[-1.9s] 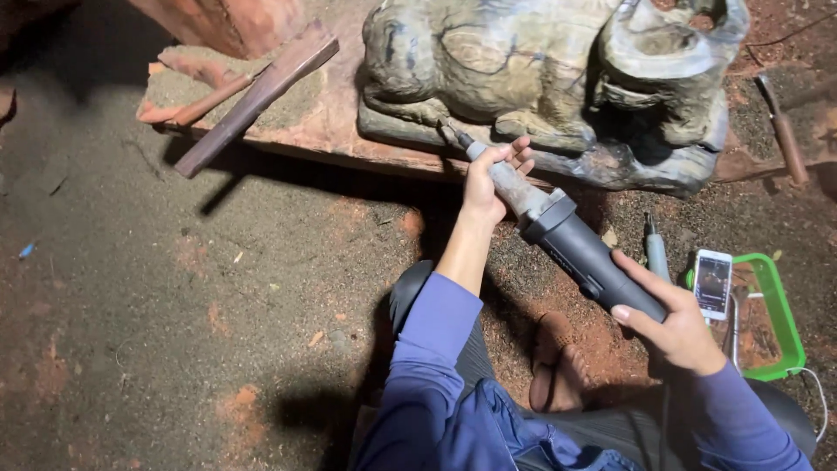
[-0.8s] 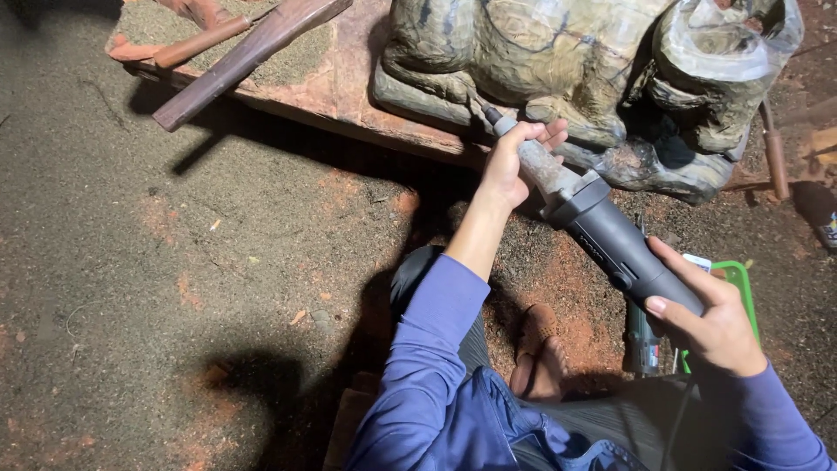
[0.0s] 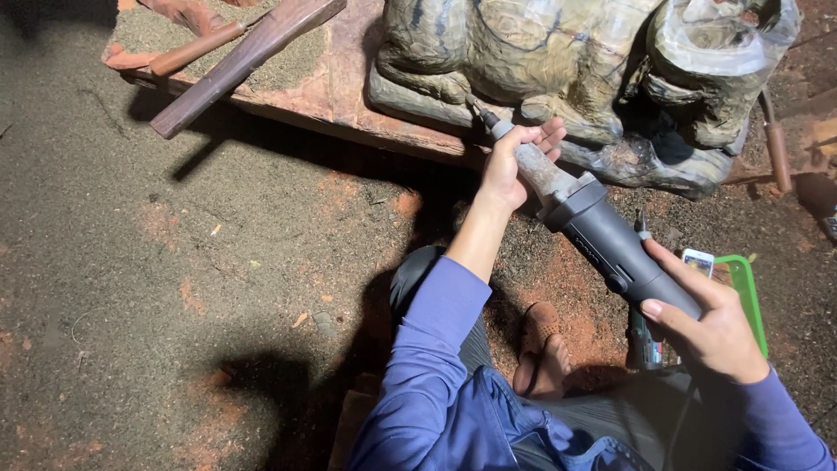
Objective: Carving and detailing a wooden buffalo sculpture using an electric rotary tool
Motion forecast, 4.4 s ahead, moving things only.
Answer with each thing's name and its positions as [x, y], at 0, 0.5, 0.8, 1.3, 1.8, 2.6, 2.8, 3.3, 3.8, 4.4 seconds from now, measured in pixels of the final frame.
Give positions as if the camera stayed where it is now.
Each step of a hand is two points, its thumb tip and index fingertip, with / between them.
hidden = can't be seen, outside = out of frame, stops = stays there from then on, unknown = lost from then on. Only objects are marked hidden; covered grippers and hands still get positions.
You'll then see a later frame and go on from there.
dark grey electric rotary grinder: [588, 220] [587, 219] [590, 211] [609, 158] [610, 162] [584, 161] [585, 160] [595, 162] stops
left hand: [531, 134]/[551, 121] [530, 133]/[535, 132] [531, 132]/[557, 114] [521, 92]/[526, 102] [528, 85]/[539, 85] [503, 91]/[512, 98] [507, 89]/[514, 97] [517, 88]/[521, 94] [522, 89]/[527, 93] [523, 89]/[528, 94]
right hand: [649, 314]/[650, 246] [646, 319]/[650, 248] [661, 314]/[660, 238] [709, 250]/[689, 163] [701, 256]/[689, 159] [656, 263]/[644, 170] [656, 262]/[645, 172] [669, 262]/[661, 171] [673, 262]/[668, 169] [674, 267]/[670, 177]

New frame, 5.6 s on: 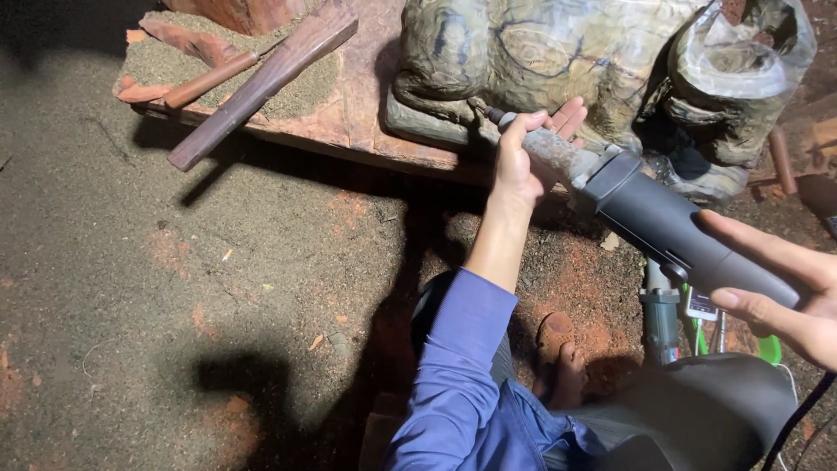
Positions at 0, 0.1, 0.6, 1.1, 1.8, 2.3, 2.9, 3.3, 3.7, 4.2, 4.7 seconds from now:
dark grey electric rotary grinder: [625, 199] [626, 198] [637, 223] [585, 238] [594, 247] [588, 247] [586, 250] [587, 254] [573, 250] [559, 247] [556, 244]
left hand: [540, 118]/[544, 123] [541, 117]/[543, 123] [561, 127]/[576, 114] [518, 160]/[532, 148] [531, 162]/[541, 153] [526, 171]/[541, 160] [527, 174]/[539, 167] [529, 175]/[538, 170] [519, 176]/[543, 163] [506, 170]/[516, 168] [502, 171]/[508, 173]
right hand: [722, 304]/[709, 213] [723, 303]/[711, 211] [716, 335]/[714, 248] [655, 334]/[649, 267] [656, 339]/[654, 272] [656, 343]/[651, 274] [647, 341]/[646, 278] [644, 344]/[643, 282] [628, 343]/[627, 282] [610, 335]/[611, 275] [610, 329]/[608, 270]

